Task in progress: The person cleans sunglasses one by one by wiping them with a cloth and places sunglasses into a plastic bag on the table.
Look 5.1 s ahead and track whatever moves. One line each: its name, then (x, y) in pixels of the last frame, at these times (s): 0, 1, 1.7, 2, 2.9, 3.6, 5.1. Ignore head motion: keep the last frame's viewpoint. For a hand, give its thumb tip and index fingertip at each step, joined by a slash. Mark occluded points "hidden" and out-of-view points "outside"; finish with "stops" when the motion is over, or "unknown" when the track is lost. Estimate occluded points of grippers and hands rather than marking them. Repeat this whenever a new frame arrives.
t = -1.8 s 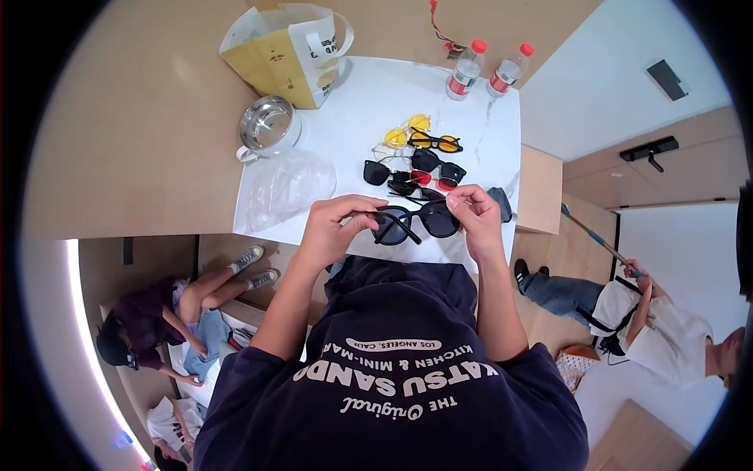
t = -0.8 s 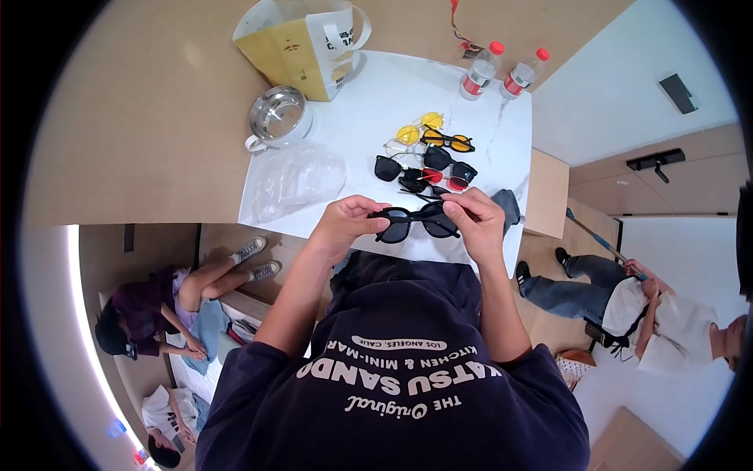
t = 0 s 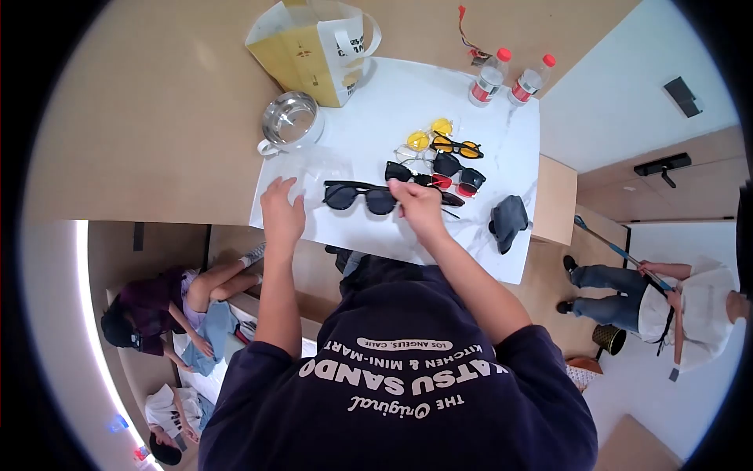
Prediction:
black thick-framed sunglasses: (360, 195) (339, 194) (318, 183) stops
black round-lens sunglasses: (445, 195) (445, 195) (445, 195) (430, 185) (453, 203) (436, 220) (436, 216)
clear plastic bag: (306, 179) (343, 175) (312, 177) (321, 179) stops
left hand: (296, 197)/(292, 181) (299, 207)/(320, 186) (321, 201)/(317, 181) (375, 214)/(376, 198) (416, 216)/(419, 212) (393, 213)/(394, 206) (365, 191)/(365, 189)
right hand: (392, 183)/(389, 190) (358, 201)/(355, 195) (463, 200)/(466, 193) (440, 201)/(441, 188) (451, 207)/(436, 198) (455, 211)/(441, 213) (462, 202)/(465, 205)

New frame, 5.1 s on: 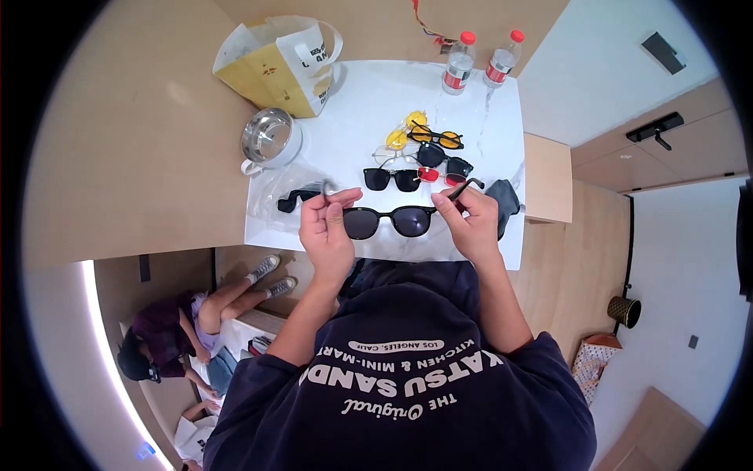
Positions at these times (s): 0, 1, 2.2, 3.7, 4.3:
black round-lens sunglasses: (386, 219) (375, 183) (359, 180) (364, 196) (366, 195)
dark gray cleaning cloth: (504, 203) (495, 200) (452, 192) (391, 211) (388, 206)
left hand: (335, 200)/(335, 198) (328, 189)/(332, 190) (316, 198)/(318, 193) (318, 203)/(328, 198) (323, 203)/(332, 199)
right hand: (435, 196)/(440, 199) (488, 207)/(499, 179) (513, 188)/(467, 165) (406, 233)/(387, 204) (399, 223)/(388, 194)

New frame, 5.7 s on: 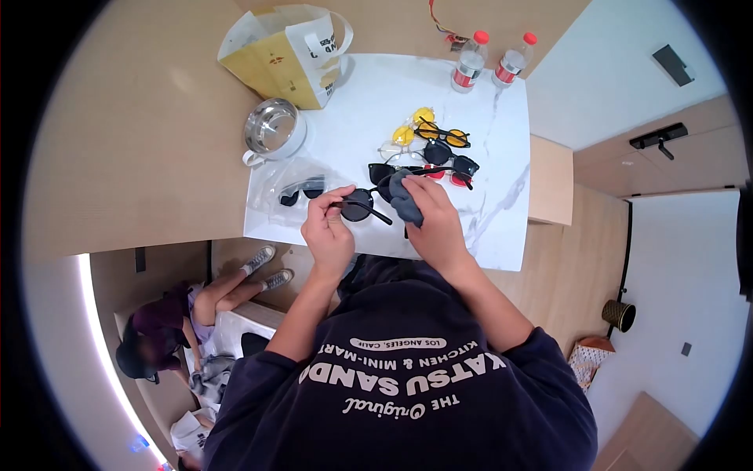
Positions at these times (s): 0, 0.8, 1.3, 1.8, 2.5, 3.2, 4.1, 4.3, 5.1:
black round-lens sunglasses: (374, 192) (387, 175) (391, 163) (395, 176) (393, 171) (387, 178) (363, 166) (378, 169) (372, 182)
dark gray cleaning cloth: (405, 197) (381, 210) (380, 203) (378, 217) (382, 208) (380, 215) (436, 188) (448, 184) (400, 183)
left hand: (331, 200)/(337, 199) (338, 198)/(340, 195) (346, 202)/(348, 202) (344, 204)/(345, 199) (359, 207)/(352, 200) (345, 203)/(346, 201) (318, 184)/(332, 183) (333, 185)/(357, 183) (345, 188)/(360, 193)
right hand: (411, 215)/(405, 183) (392, 246)/(369, 215) (387, 235)/(374, 200) (379, 248)/(373, 208) (384, 231)/(375, 200) (381, 241)/(372, 208) (446, 179)/(437, 170) (455, 176)/(456, 164) (411, 208)/(401, 176)

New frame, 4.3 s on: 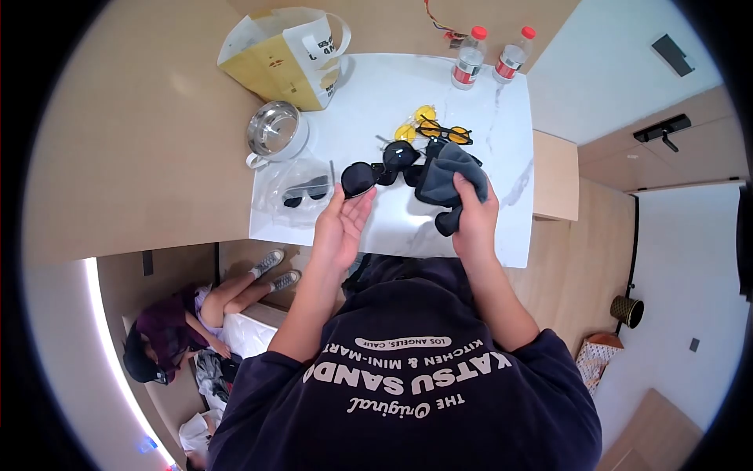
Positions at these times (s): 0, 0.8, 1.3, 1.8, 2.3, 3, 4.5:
black round-lens sunglasses: (379, 167) (373, 180) (400, 174) (395, 173) (394, 175) (403, 171) (405, 157)
dark gray cleaning cloth: (448, 180) (399, 181) (442, 163) (419, 172) (420, 178) (442, 162) (381, 206)
left hand: (335, 184)/(358, 182) (346, 187)/(361, 192) (350, 186)/(369, 188) (351, 186)/(370, 186) (350, 188)/(368, 189) (355, 188)/(365, 195) (355, 197)/(366, 191)
right hand: (455, 173)/(456, 160) (412, 206)/(399, 173) (445, 180)/(448, 147) (428, 194)/(426, 163) (429, 201)/(420, 171) (445, 180)/(448, 147) (397, 232)/(379, 207)

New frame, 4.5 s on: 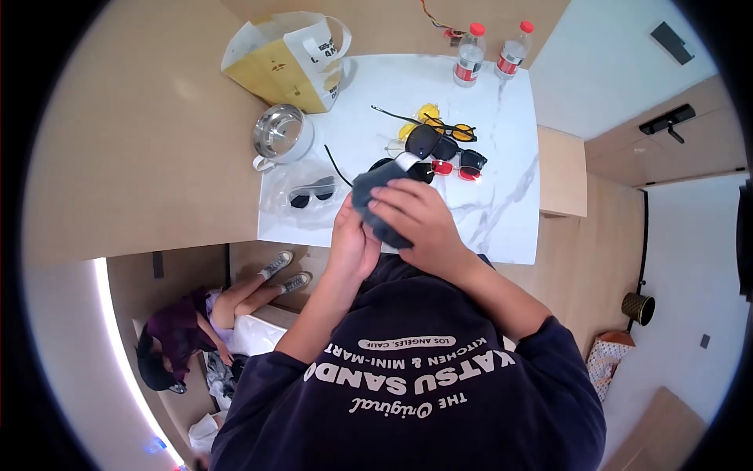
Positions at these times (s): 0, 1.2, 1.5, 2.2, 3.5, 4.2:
black round-lens sunglasses: (406, 153) (403, 151) (405, 157) (441, 202) (425, 210) (419, 211)
dark gray cleaning cloth: (380, 200) (401, 183) (422, 187) (466, 221) stops
left hand: (357, 195)/(368, 189) (357, 187)/(371, 180) (360, 184)/(376, 181) (392, 195)/(397, 200) (370, 203)/(383, 188) (385, 207)/(381, 189)
right hand: (400, 227)/(380, 202) (411, 212)/(395, 183) (429, 214)/(421, 183) (503, 160)/(472, 170) (476, 206)/(464, 188) (462, 214)/(458, 194)

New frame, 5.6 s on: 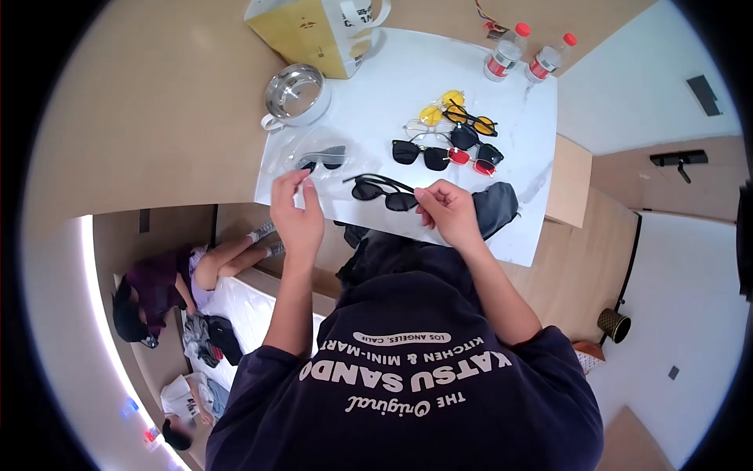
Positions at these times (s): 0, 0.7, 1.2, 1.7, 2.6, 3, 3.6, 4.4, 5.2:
black round-lens sunglasses: (384, 194) (334, 172) (308, 161) stops
black sunglasses with metal arms: (421, 154) (421, 154) (426, 152) (420, 160) (432, 130) (461, 162) (483, 184) (463, 146) (455, 148)
dark gray cleaning cloth: (495, 207) (495, 207) (495, 207) (495, 207) (495, 207) (495, 207) (495, 207) (500, 197) (486, 180)
left hand: (311, 182)/(309, 173) (325, 142)/(325, 130) (417, 163)/(424, 146) (413, 169)/(417, 158) (432, 135)/(433, 126) (464, 172)/(471, 150) (446, 164)/(458, 158) (422, 139)/(426, 135) (414, 134)/(423, 133)
right hand: (418, 193)/(420, 201) (392, 188)/(390, 185) (449, 214)/(450, 213) (482, 199)/(482, 202) (473, 201)/(468, 202) (483, 172)/(468, 176) (530, 178)/(525, 184) (495, 205)/(502, 183) (471, 202)/(473, 165)

